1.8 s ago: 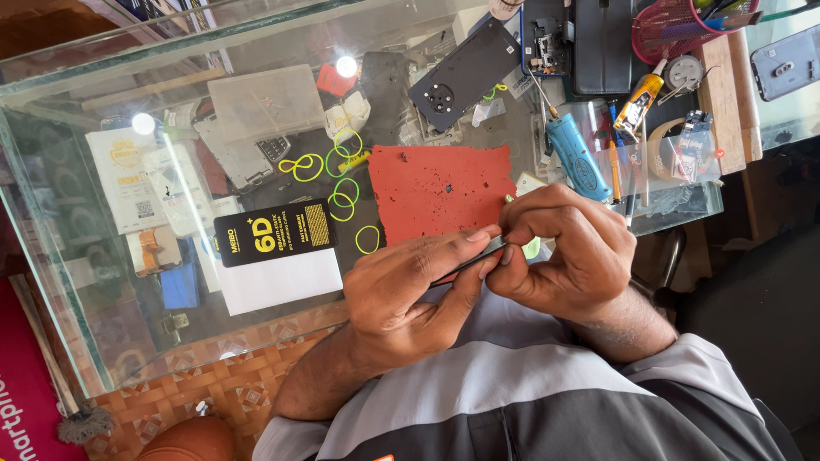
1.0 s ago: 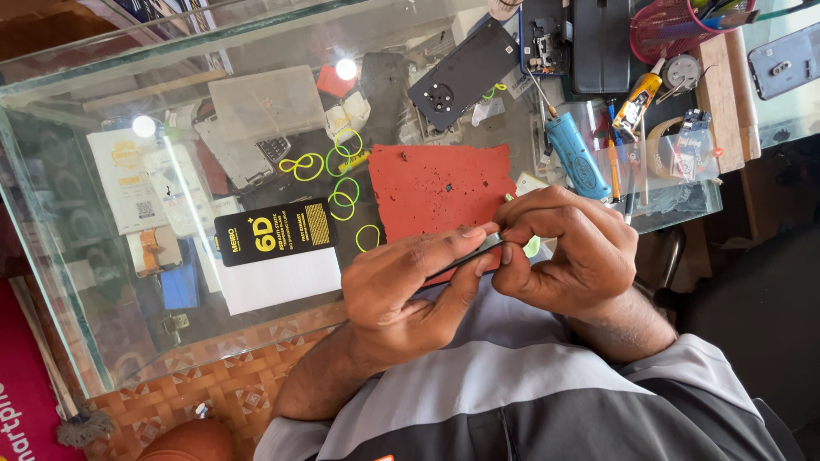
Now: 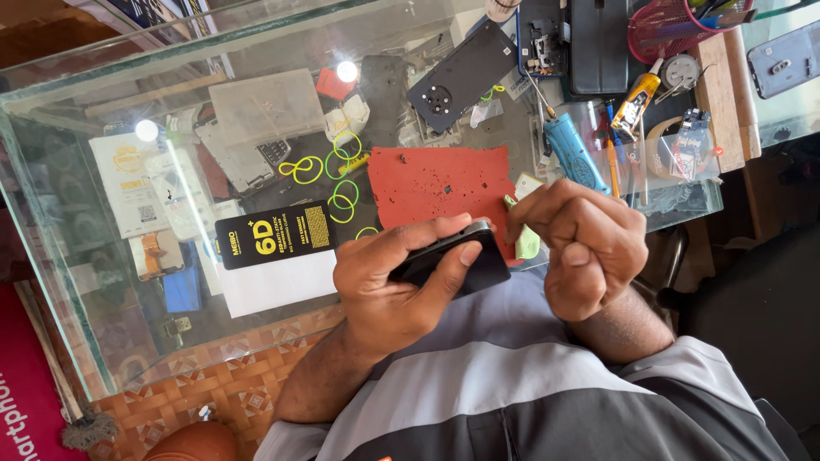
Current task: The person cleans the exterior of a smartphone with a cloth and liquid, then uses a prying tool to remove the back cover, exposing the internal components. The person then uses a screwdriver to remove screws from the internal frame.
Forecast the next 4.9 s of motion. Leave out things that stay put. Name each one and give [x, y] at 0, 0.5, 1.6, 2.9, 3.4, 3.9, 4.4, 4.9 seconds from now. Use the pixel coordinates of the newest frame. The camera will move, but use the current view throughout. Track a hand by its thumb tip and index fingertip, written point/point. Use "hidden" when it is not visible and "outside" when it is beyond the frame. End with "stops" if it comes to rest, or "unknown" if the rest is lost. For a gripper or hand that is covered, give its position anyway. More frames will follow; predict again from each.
smartphone with exposed internals: [455, 262] [476, 255] [490, 253] [468, 253] [475, 246] [474, 246] [432, 217] [423, 193]
left hand: [472, 248]/[458, 216] [481, 256]/[482, 230] [479, 265]/[486, 223] [483, 269]/[481, 234] [479, 267]/[483, 234] [483, 261]/[486, 234] [450, 218]/[449, 203] [435, 193]/[426, 194]
right hand: [569, 232]/[558, 243] [506, 227]/[511, 209] [499, 232]/[508, 220] [496, 230]/[507, 225] [490, 232]/[508, 227] [538, 220]/[538, 225] [461, 200]/[472, 189] [447, 183]/[458, 171]

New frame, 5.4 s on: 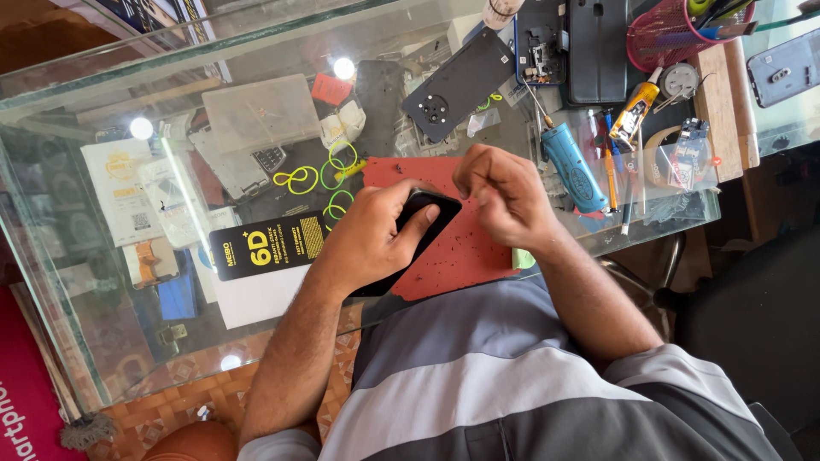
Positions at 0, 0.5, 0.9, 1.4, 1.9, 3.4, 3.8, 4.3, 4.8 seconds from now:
smartphone with exposed internals: [407, 241] [429, 229] [443, 221] [421, 241] [429, 239] [422, 229] stops
dark phone back cover with round camera cutout: [459, 85] [459, 85] [459, 85] [459, 85] [459, 85] [441, 134] [428, 141] [450, 156] [438, 172]
green cleaning cloth: [523, 259] [523, 259] [527, 245] [531, 235] [534, 208] [496, 179] [501, 181] [552, 175] [530, 193]
left hand: [436, 212]/[434, 203] [448, 227]/[443, 220] [444, 225]/[441, 219] [473, 217]/[462, 191] [490, 228]/[480, 195] [396, 134]/[407, 125] [382, 166]/[394, 131] [399, 188]/[399, 129] [378, 165]/[357, 153]
right hand: [478, 189]/[482, 192] [460, 214]/[465, 203] [474, 212]/[478, 203] [530, 212]/[536, 207] [538, 183]/[542, 171] [491, 150]/[483, 135] [490, 165]/[493, 155] [544, 164]/[550, 144] [494, 185]/[502, 173]

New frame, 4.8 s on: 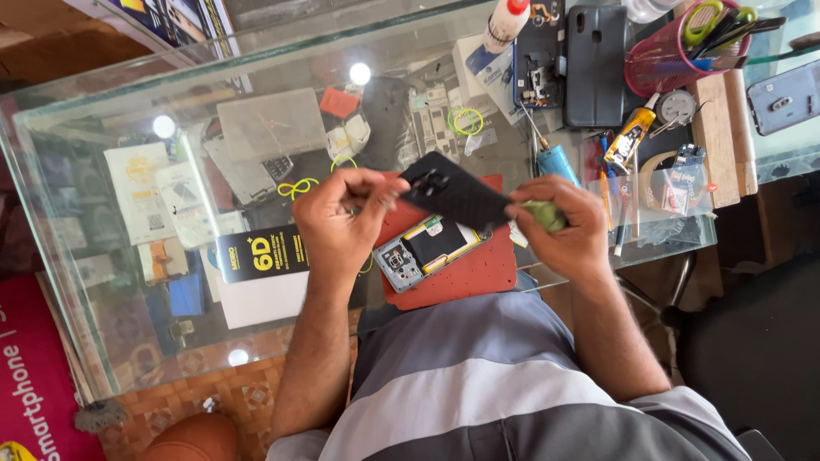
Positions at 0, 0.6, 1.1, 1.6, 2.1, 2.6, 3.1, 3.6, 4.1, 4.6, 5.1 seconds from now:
smartphone with exposed internals: [427, 248] [433, 237] [451, 228] [457, 217] [444, 203] stops
dark phone back cover with round camera cutout: [457, 193] [434, 160] [418, 142] stops
green cleaning cloth: [545, 215] [486, 168] [512, 162] stops
yellow glue tube: [630, 137] [630, 137] [630, 137] [630, 137] [630, 137] [630, 137] [630, 137] [529, 169] [456, 289] [451, 267] [455, 248]
short thin white stick: hidden hidden hidden hidden hidden hidden hidden hidden [469, 259] [456, 243] hidden
left hand: [402, 186]/[382, 174] [427, 273]/[418, 221] [445, 267]/[433, 221] [452, 251]/[435, 215] [335, 250]/[331, 239] [300, 252]/[254, 234] [373, 235]/[353, 211] [392, 225]/[426, 202] [451, 254]/[457, 230] [451, 241]/[451, 257] [445, 240]/[444, 244]
right hand: [510, 208]/[519, 197] [474, 167]/[474, 170] [510, 157]/[514, 131] [746, 72]/[759, 54] [586, 161]/[585, 160] [569, 162]/[566, 147] [632, 171]/[643, 154] [573, 210]/[562, 205] [464, 265]/[464, 247] [454, 256]/[458, 240] [460, 260]/[455, 235]

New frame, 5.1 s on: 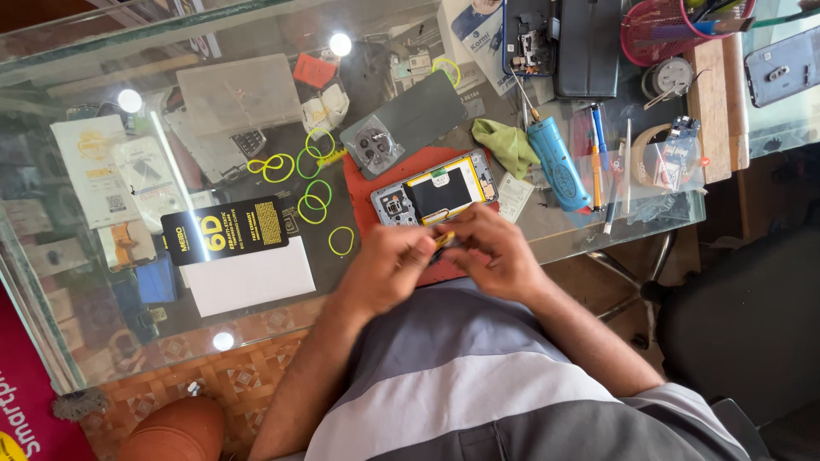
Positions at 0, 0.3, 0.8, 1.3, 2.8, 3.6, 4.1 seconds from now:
yellow glue tube: [442, 242] [469, 246] [471, 250] [470, 222] [405, 214] [403, 214] [405, 223]
small white glue cap: hidden [445, 270] [448, 277] [432, 224] [366, 241] stops
left hand: [432, 237]/[431, 241] [426, 175]/[421, 175] [406, 157]/[404, 150] [436, 245]/[429, 219] [358, 233]/[356, 253] stops
right hand: [447, 255]/[442, 229] [487, 236]/[477, 226] [486, 238]/[476, 232] [484, 226]/[473, 217] [432, 226]/[402, 200] [436, 225]/[400, 199] [438, 232]/[401, 207]

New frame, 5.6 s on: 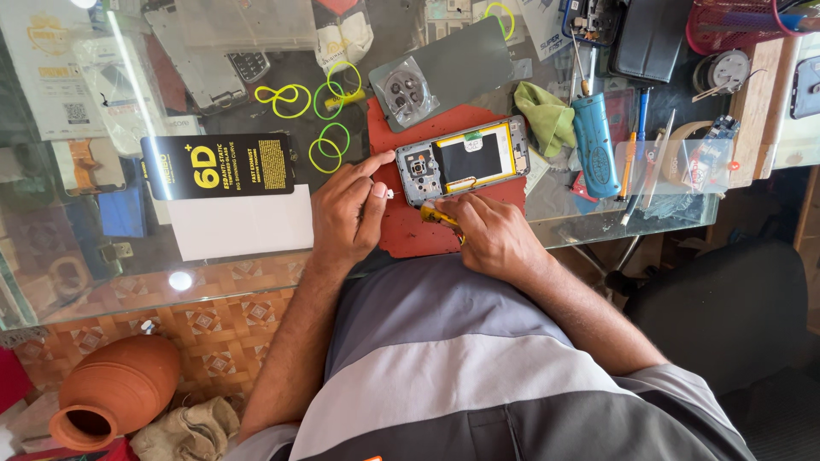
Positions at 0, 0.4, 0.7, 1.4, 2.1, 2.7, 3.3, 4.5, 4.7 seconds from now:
smartphone with exposed internals: [463, 161] [463, 161] [463, 161] [463, 161] [463, 161] [464, 162] [443, 178] stops
yellow glue tube: [442, 219] [459, 215] [473, 212] [510, 203] [554, 193] [549, 183] [459, 223] [463, 217] [468, 194]
small white glue cap: [388, 193] [388, 194] [388, 194] [388, 195] [389, 194] [395, 194] [372, 184] stops
left hand: [383, 182]/[369, 207] [382, 183]/[366, 210] [382, 184]/[368, 208] [381, 183]/[372, 208] [383, 184]/[374, 207] [386, 184]/[384, 204] [359, 177]/[365, 199] stops
right hand: [469, 229]/[445, 203] [484, 225]/[464, 200] [502, 226]/[479, 200] [538, 219]/[521, 191] [569, 208]/[566, 185] [552, 179]/[539, 172] [464, 230]/[464, 209] [479, 226]/[471, 204] [473, 201]/[477, 184]

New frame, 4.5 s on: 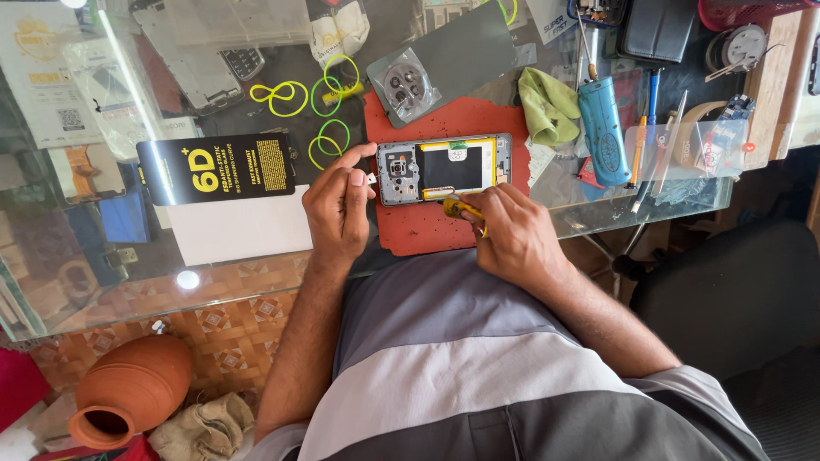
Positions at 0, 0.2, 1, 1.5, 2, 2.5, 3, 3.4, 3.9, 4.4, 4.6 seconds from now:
yellow glue tube: [464, 211] [468, 188] [413, 158] [450, 152] [495, 149] [537, 150] [538, 178] [537, 203] [614, 177] [446, 202] [472, 204]
small white glue cap: [372, 178] [371, 178] [369, 181] [370, 180] [379, 182] [378, 181] [379, 181] [380, 182] [360, 189] [446, 199] [482, 234]
left hand: [357, 171]/[365, 193] [357, 171]/[365, 190] [356, 173]/[365, 194] [356, 171]/[366, 190] [369, 176]/[370, 193] [367, 174]/[373, 186] [369, 174]/[371, 196] [368, 174]/[371, 197] [347, 189]/[363, 190] [430, 200]/[461, 198] [467, 225]/[489, 213]
right hand: [480, 220]/[471, 198] [473, 196]/[476, 179] [446, 176]/[420, 143] [474, 165]/[460, 140] [508, 158]/[508, 142] [550, 160]/[551, 146] [553, 193]/[550, 173] [552, 213]/[549, 197] [618, 181]/[621, 161] [457, 271]/[475, 201] [467, 247]/[485, 217]

